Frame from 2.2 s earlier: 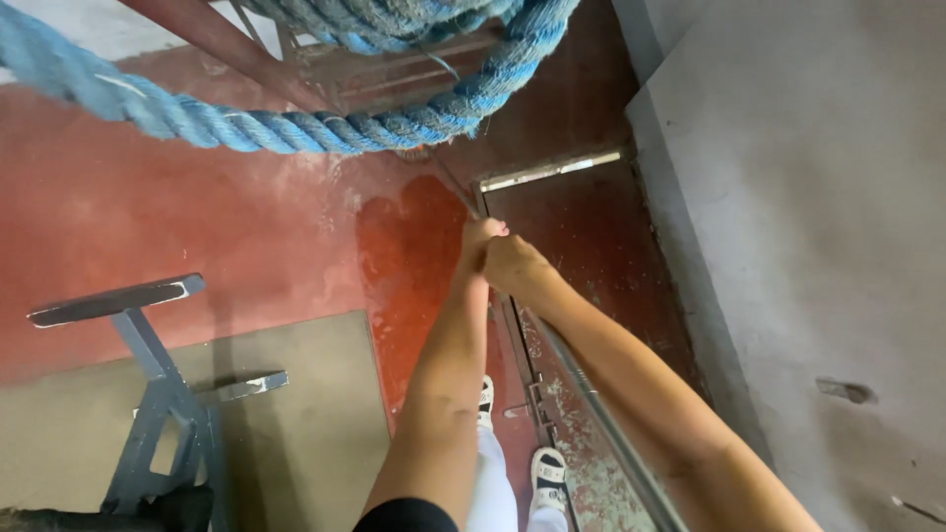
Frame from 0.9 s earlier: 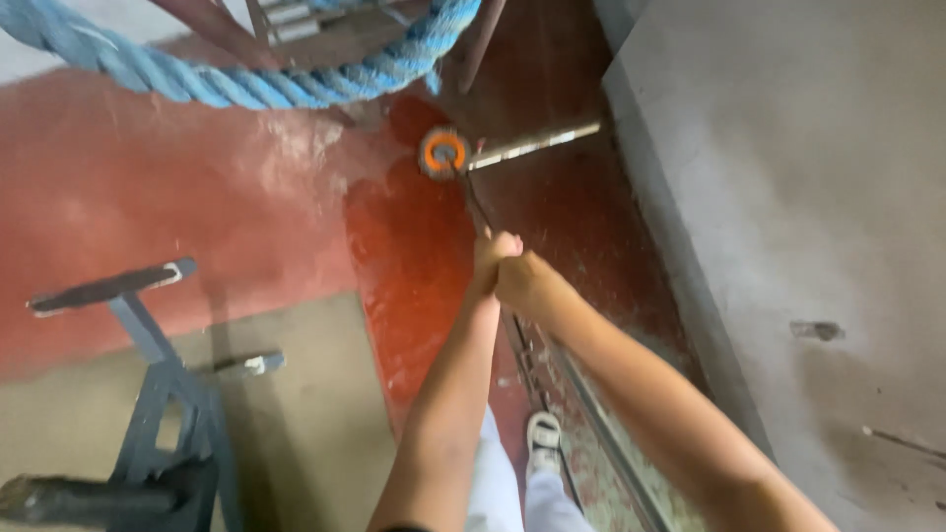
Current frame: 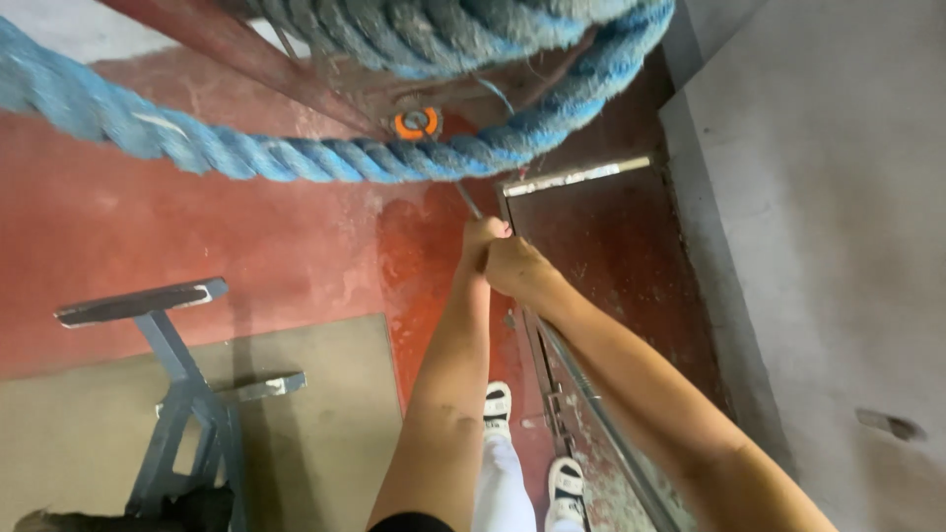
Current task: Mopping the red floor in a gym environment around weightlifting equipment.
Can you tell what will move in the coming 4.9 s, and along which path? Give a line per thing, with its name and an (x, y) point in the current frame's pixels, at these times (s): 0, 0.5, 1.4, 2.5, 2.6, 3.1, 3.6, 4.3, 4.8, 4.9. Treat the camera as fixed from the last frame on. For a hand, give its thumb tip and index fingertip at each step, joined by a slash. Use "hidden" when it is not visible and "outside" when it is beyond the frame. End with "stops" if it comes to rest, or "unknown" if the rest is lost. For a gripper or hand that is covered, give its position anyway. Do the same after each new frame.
mop with round orange head and metal handle: (417, 123) (503, 170) (492, 200) (430, 195) (434, 233) (506, 401) (463, 289) (415, 180) (394, 285) (389, 271)
left hand: (503, 221)/(500, 217) (579, 279)/(565, 269) (563, 295)/(539, 270) (498, 297)/(491, 287) (507, 330)/(500, 317) (584, 514)/(553, 462) (530, 385)/(513, 355) (482, 286)/(478, 267) (479, 375)/(457, 345) (476, 362)/(458, 334)
right hand: (496, 265)/(501, 266) (583, 341)/(585, 339) (574, 366)/(573, 365) (499, 357)/(505, 354) (512, 398)/(512, 396) outside (554, 464)/(552, 456) (486, 337)/(492, 339) (481, 447)/(484, 443) (489, 436)/(488, 430)

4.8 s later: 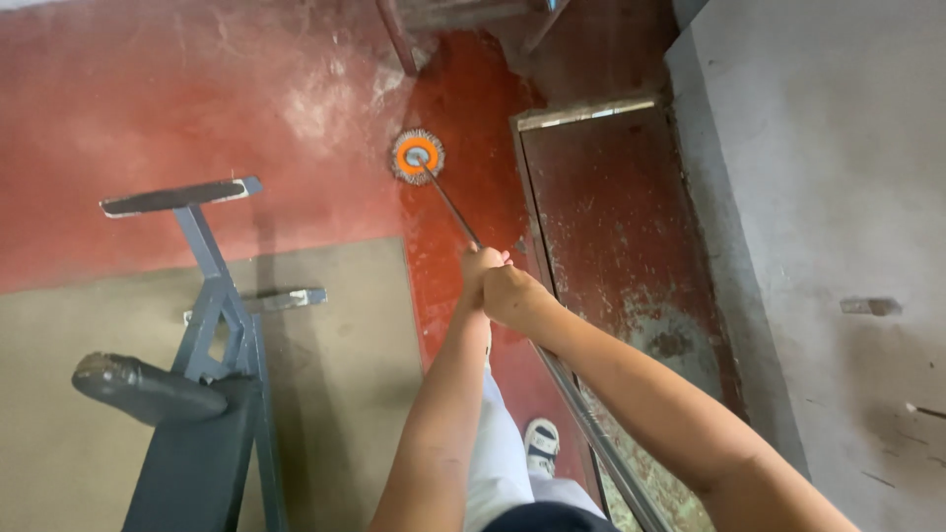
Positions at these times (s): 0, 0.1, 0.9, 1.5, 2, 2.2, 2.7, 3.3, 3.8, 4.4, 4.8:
mop with round orange head and metal handle: (417, 157) (413, 143) (477, 85) (632, 49) outside outside (657, 22) (679, 10) outside outside outside
left hand: (494, 258)/(471, 239) (491, 246)/(472, 227) (541, 198)/(527, 181) (656, 175)/(638, 163) (653, 133)/(634, 114) (646, 129)/(627, 113) (656, 168)/(628, 150) (673, 140)/(648, 125) (680, 137)/(656, 118) (687, 139)/(668, 122) (681, 133)/(664, 115)
right hand: (499, 303)/(501, 304) (507, 294)/(505, 292) (547, 235)/(550, 234) (689, 189)/(685, 198) (667, 133)/(672, 137) (663, 120)/(666, 124) (676, 171)/(668, 177) (682, 166)/(682, 161) (701, 137)/(699, 138) (717, 90)/(707, 93) (710, 124)/(706, 131)

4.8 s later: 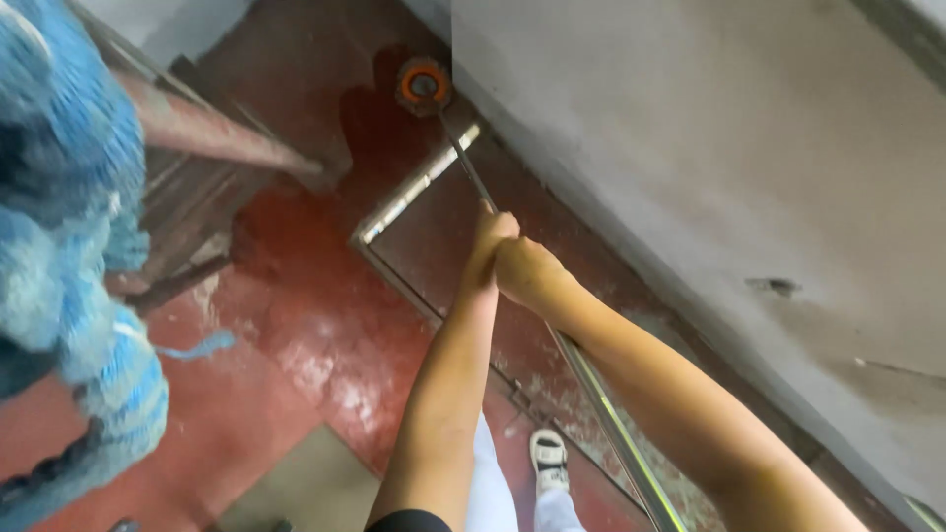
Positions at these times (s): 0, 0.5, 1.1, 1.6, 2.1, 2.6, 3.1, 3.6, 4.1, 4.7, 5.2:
mop with round orange head and metal handle: (423, 86) (422, 78) (405, 40) (412, 187) (404, 137) (355, 11) (356, 4) (365, 158) (344, 331) (291, 301) (333, 456)
left hand: (509, 224)/(484, 206) (492, 210)/(474, 190) (460, 162)/(458, 162) (490, 289)/(470, 273) (481, 244)/(465, 219) (431, 139)/(412, 114) (416, 148)/(395, 128) (441, 280)/(417, 255) (447, 409)/(426, 370) (404, 368)/(388, 343) (459, 503)/(425, 464)
right hand: (514, 279)/(516, 279) (493, 251)/(495, 251) (466, 207)/(470, 208) (504, 371)/(509, 355) (489, 314)/(493, 305) (428, 171)/(434, 165) (413, 183)/(420, 178) (449, 353)/(456, 346) (461, 515)/(462, 502) (418, 470)/(422, 461) outside

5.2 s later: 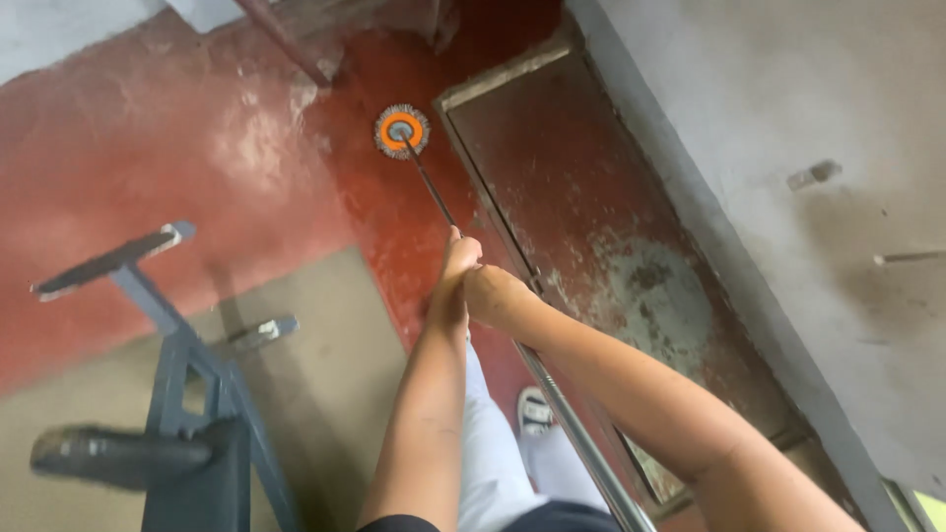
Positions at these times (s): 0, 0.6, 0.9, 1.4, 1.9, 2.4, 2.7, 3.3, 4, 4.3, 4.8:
mop with round orange head and metal handle: (401, 132) (417, 276) (411, 290) (420, 341) (366, 244) (291, 164) (258, 121) (299, 149) (323, 145) (349, 159) (390, 198)
left hand: (477, 254)/(453, 230) (506, 360)/(483, 332) (500, 380)/(472, 347) (517, 432)/(504, 404) (464, 343)/(434, 318) (389, 260)/(387, 250) (359, 236)/(355, 226) (369, 295)/(372, 274) (333, 258)/(347, 221) (335, 286)/(355, 260) (347, 294)/(369, 279)
right hand: (486, 303)/(485, 297) (521, 454)/(523, 446) (506, 479)/(513, 475) (522, 525)/(523, 511) (479, 393)/(479, 389) (399, 308)/(404, 305) (337, 278)/(341, 277) (312, 364)/(322, 345) (245, 314)/(261, 302) (204, 288)/(218, 293) (214, 289)/(228, 291)

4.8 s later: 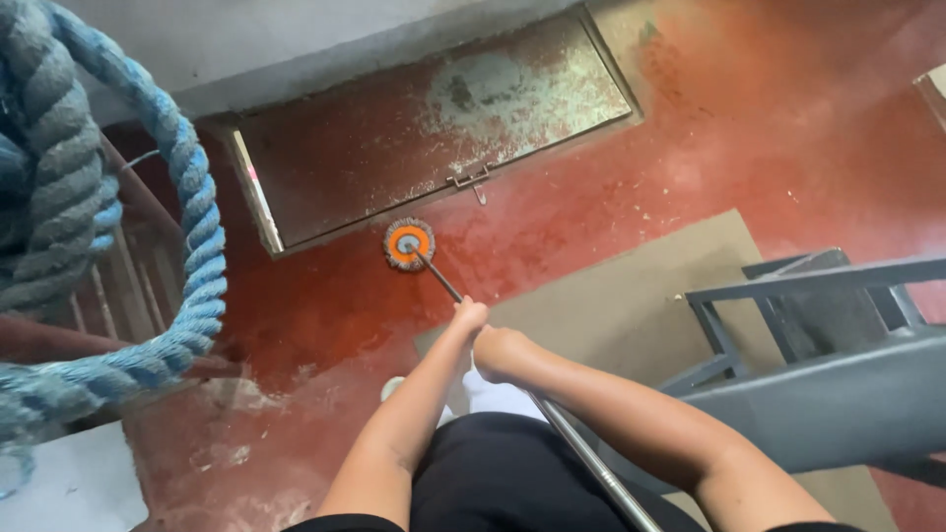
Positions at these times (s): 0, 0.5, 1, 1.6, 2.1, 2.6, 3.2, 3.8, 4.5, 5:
mop with round orange head and metal handle: (408, 244) (384, 263) (339, 311) (264, 424) (192, 470) (90, 519) outside outside outside outside
left hand: (481, 307)/(464, 296) (434, 344)/(430, 332) (385, 413)/(392, 405) (319, 519)/(322, 490) outside outside outside (72, 495)/(61, 460) (78, 418)/(85, 407) (86, 356)/(91, 335)
right hand: (495, 362)/(494, 359) (392, 416)/(399, 410) (298, 505)/(327, 472) outside outside outside outside outside outside outside

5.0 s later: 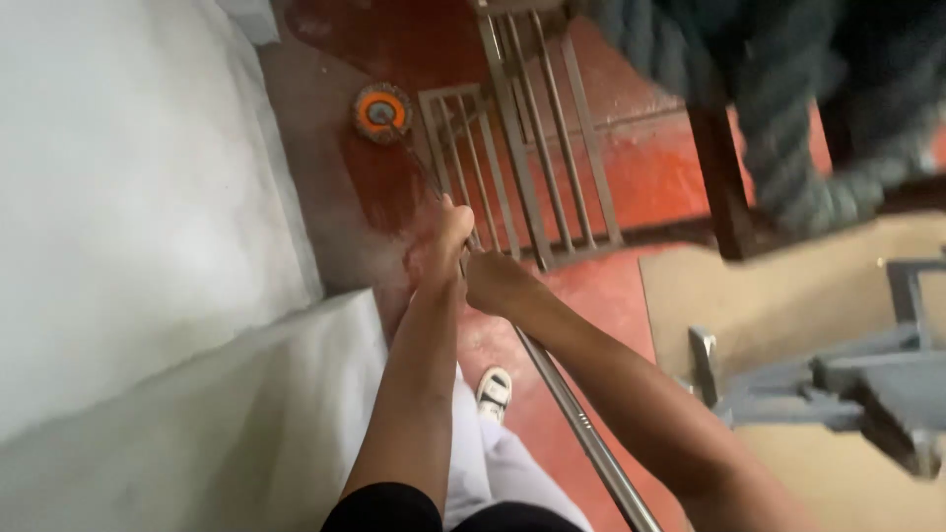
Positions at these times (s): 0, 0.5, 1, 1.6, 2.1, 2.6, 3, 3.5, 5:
mop with round orange head and metal handle: (381, 112) outside (353, 52) (354, 130) (302, 27) (363, 100) (342, 41) outside (428, 194)
left hand: (459, 214)/(445, 194) (428, 94)/(412, 84) (435, 174)/(418, 157) (449, 224)/(432, 205) (410, 129)/(395, 119) (461, 200)/(441, 191) (442, 159)/(427, 147) (404, 88)/(396, 82) (500, 294)/(489, 285)
right hand: (479, 287)/(478, 275) (421, 114)/(427, 103) (447, 226)/(446, 222) (457, 268)/(455, 265) (415, 174)/(421, 170) (493, 258)/(486, 251) (457, 198)/(458, 200) (411, 117)/(418, 123) (521, 359)/(505, 364)

